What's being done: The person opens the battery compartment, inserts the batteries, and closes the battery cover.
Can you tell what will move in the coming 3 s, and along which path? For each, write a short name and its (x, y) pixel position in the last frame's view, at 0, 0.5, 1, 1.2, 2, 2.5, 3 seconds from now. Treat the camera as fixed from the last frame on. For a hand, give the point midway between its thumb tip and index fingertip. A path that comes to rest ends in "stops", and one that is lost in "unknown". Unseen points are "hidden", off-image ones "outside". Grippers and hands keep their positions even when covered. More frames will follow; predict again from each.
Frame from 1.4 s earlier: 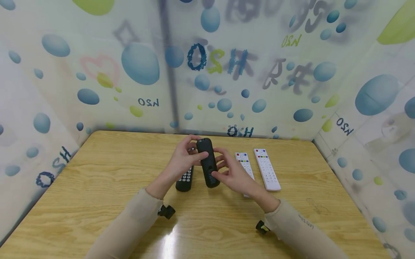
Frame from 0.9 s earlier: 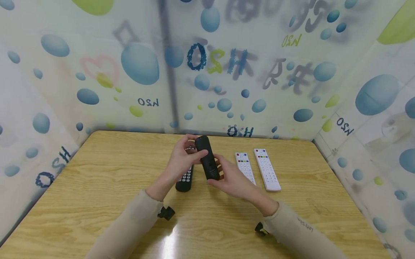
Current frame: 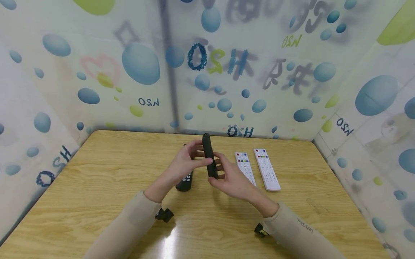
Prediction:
black remote with dark buttons: (210, 157) (198, 157) (177, 157) (170, 158) (165, 166) stops
left hand: (206, 150) (197, 148) (177, 147) (170, 148) (166, 159) (167, 163) (166, 163)
right hand: (205, 165) (209, 170) (223, 178) (230, 175) (252, 163) unknown

